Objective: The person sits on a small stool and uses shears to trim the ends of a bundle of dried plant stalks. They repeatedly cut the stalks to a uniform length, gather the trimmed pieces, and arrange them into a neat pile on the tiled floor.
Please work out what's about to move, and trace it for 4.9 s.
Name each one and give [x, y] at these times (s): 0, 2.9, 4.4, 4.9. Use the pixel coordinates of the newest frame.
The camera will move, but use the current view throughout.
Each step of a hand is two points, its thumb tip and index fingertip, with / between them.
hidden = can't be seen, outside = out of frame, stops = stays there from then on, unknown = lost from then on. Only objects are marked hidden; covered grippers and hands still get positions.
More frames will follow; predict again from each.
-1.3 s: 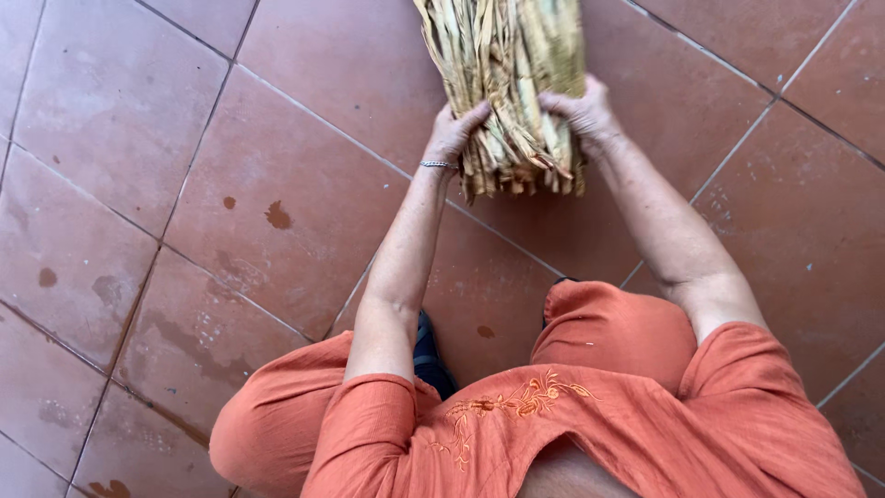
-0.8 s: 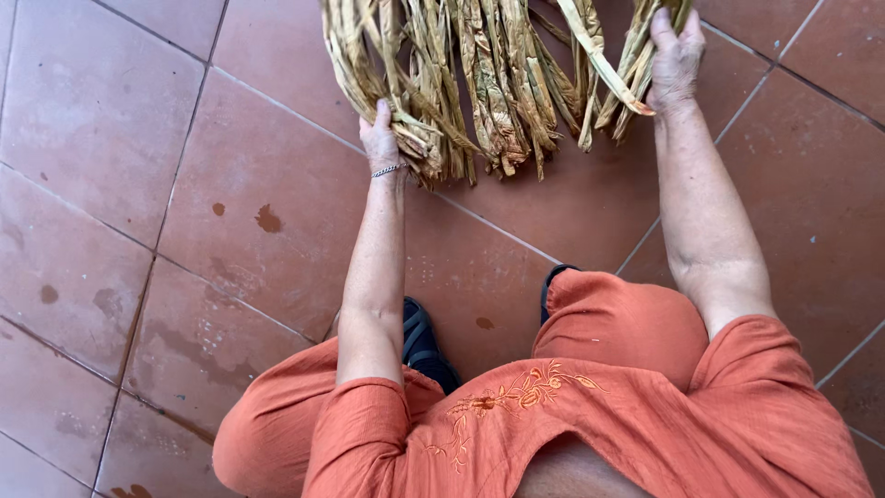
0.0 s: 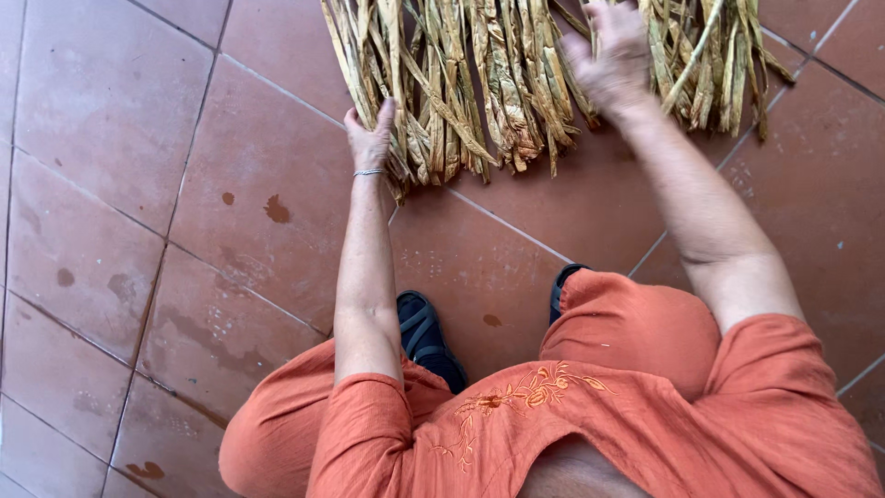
left hand: [397, 101]/[357, 100] [484, 96]/[464, 70] [462, 81]/[453, 50] [416, 86]/[408, 33]
right hand: [570, 38]/[593, 5] [672, 50]/[695, 11] [529, 76]/[532, 42] [545, 56]/[557, 16]

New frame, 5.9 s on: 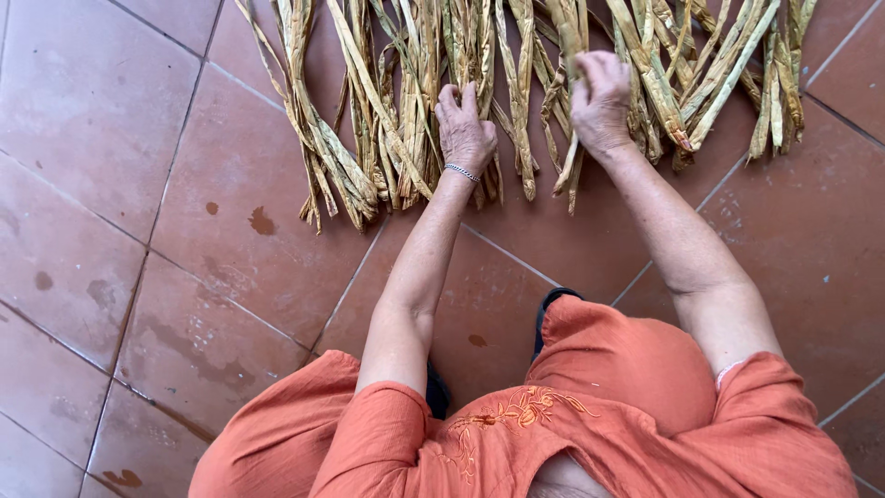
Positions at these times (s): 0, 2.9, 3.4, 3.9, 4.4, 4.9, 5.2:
bundle of dried plant stalks: [526, 86] [523, 85] [527, 93] [527, 94] [506, 97] [510, 90] [517, 83]
left hand: [481, 122]/[472, 75] [524, 161]/[518, 110] [437, 113]/[397, 86] [397, 109]/[394, 111] [343, 111]/[285, 100] [417, 115]/[394, 72] [419, 105]/[394, 65]
right hand: [584, 79]/[580, 54] [704, 16]/[710, 23] [589, 71]/[608, 34] [480, 84]/[473, 56] [486, 89]/[479, 61] [466, 118]/[442, 87] [498, 94]/[489, 56]

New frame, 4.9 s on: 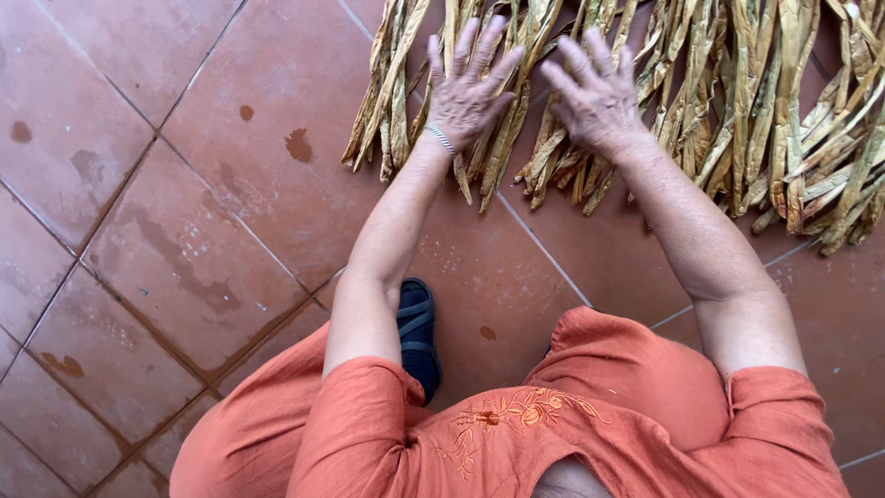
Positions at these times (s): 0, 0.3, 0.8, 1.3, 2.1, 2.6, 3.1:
bundle of dried plant stalks: [622, 100] [629, 94] [651, 83] [647, 90] [629, 122] [637, 100] [637, 100]
single dried plant stalk: hidden hidden hidden hidden [620, 73] [709, 91] [647, 43]
left hand: [509, 90]/[509, 36] [514, 80]/[501, 27] [590, 19]/outside [608, 54]/outside [582, 112]/[579, 96] [692, 127]/[687, 116] [509, 85]/[504, 94]
right hand: [557, 111]/[546, 70] [601, 97]/[608, 53] outside [649, 18]/outside unknown

